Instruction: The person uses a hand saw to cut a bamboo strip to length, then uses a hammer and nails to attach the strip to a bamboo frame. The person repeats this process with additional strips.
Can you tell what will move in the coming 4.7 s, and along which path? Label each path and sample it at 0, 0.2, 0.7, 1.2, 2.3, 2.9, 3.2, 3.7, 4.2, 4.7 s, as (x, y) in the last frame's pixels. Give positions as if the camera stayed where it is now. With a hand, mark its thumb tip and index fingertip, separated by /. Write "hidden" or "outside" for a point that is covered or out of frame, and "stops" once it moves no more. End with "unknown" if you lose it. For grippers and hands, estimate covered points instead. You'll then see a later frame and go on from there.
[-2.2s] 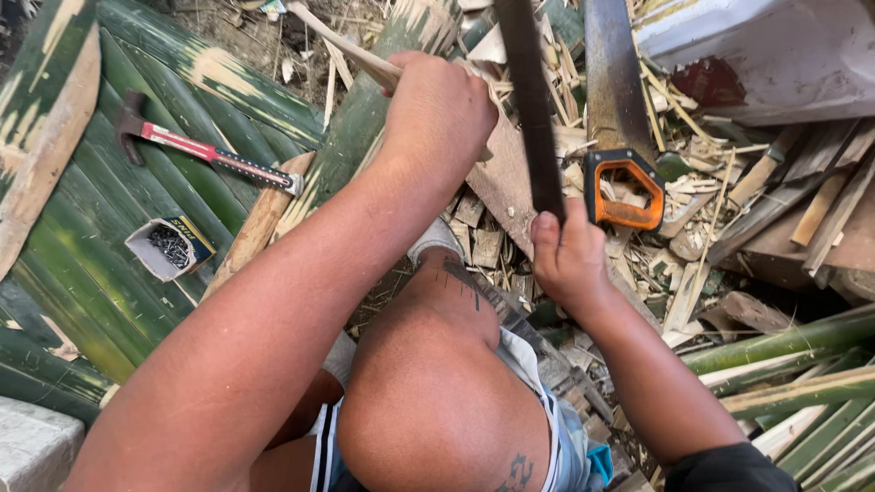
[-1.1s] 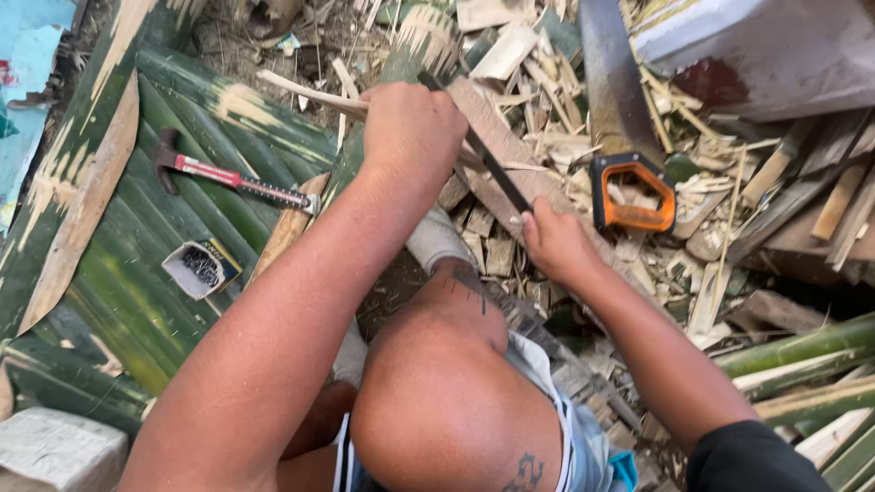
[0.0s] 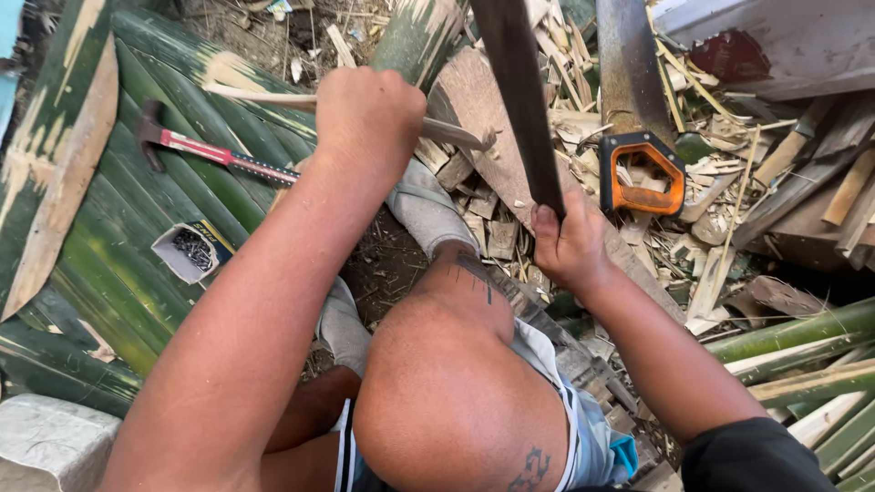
dark machete: (526, 109) (491, 156) (499, 145) (522, 162) (582, 221) (507, 175) (556, 167) (541, 127) (592, 191) (338, 303)
pointed pale bamboo strip: (349, 109) (350, 127) (345, 130) (355, 131) (379, 238) (425, 231) (428, 222) (418, 229) (353, 259) (101, 372)
left hand: (393, 126)/(392, 125) (383, 127)/(378, 125) (353, 132)/(352, 124) (342, 139)/(340, 129) (392, 217)/(402, 226) (447, 226)/(436, 232) (452, 221)/(465, 228) (434, 226)/(425, 227) (382, 220)/(382, 220) (193, 356)/(174, 310)
right hand: (534, 210)/(544, 206) (521, 208)/(535, 205) (534, 213)/(545, 207) (550, 227)/(560, 220) (608, 247)/(619, 245) (523, 220)/(528, 217) (551, 202)/(561, 207) (524, 176)/(527, 177) (585, 211)/(597, 216) (473, 194)/(483, 160)

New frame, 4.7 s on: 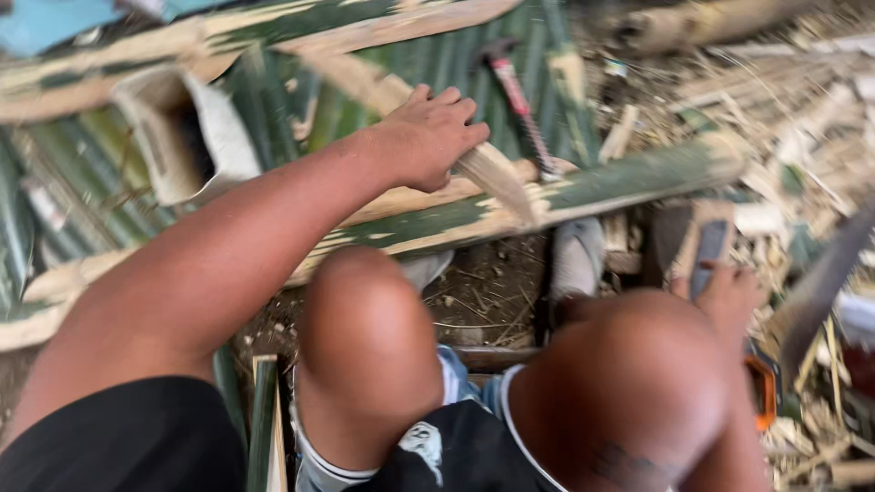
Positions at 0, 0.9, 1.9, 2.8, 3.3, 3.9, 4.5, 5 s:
dark machete: (708, 256) (293, 95) (293, 95) hidden hidden hidden hidden hidden
pointed pale bamboo strip: (417, 126) (304, 151) (310, 141) (280, 114) stops
red-handled claw hammer: (520, 107) (520, 107) (520, 107) (520, 107) (520, 107) (520, 107) (520, 107) (552, 71)
few small nails: hidden hidden hidden hidden hidden (219, 144) (209, 152) (259, 133)
left hand: (437, 177)/(471, 141) (310, 135)/(273, 102) (319, 140)/(290, 107) (250, 131)/(243, 118) (242, 137)/(245, 135) (207, 145)/(213, 141) (207, 146)/(209, 142) (256, 135)/(255, 122)
right hand: (675, 276)/(707, 265) (319, 203)/(320, 188) (331, 204)/(341, 208) (290, 174)/(288, 173) (326, 176)/(325, 175) (350, 159)/(349, 157) (472, 95)/(474, 89) (550, 107)/(567, 113)

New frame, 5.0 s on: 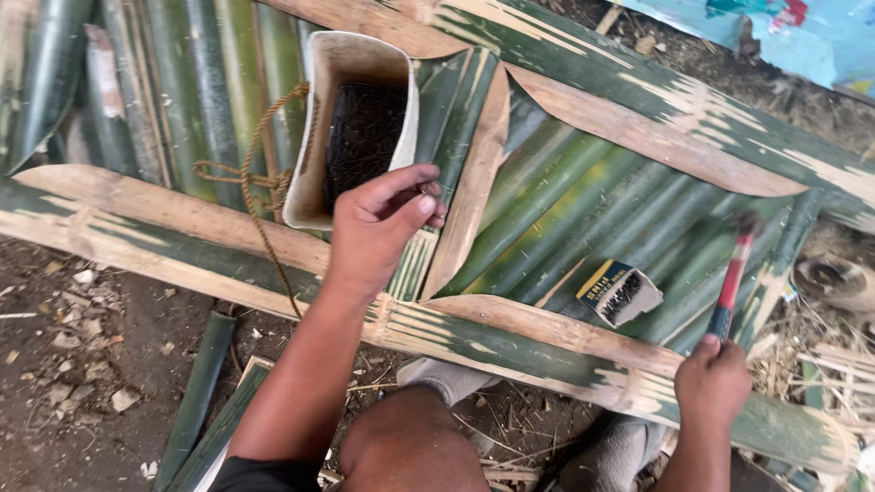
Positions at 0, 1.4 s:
red-handled claw hammer: (729, 294) (562, 177)
left hand: (428, 201)/(434, 177) (488, 92)/(486, 80)
right hand: (705, 334)/(710, 344) (518, 234)/(505, 240)

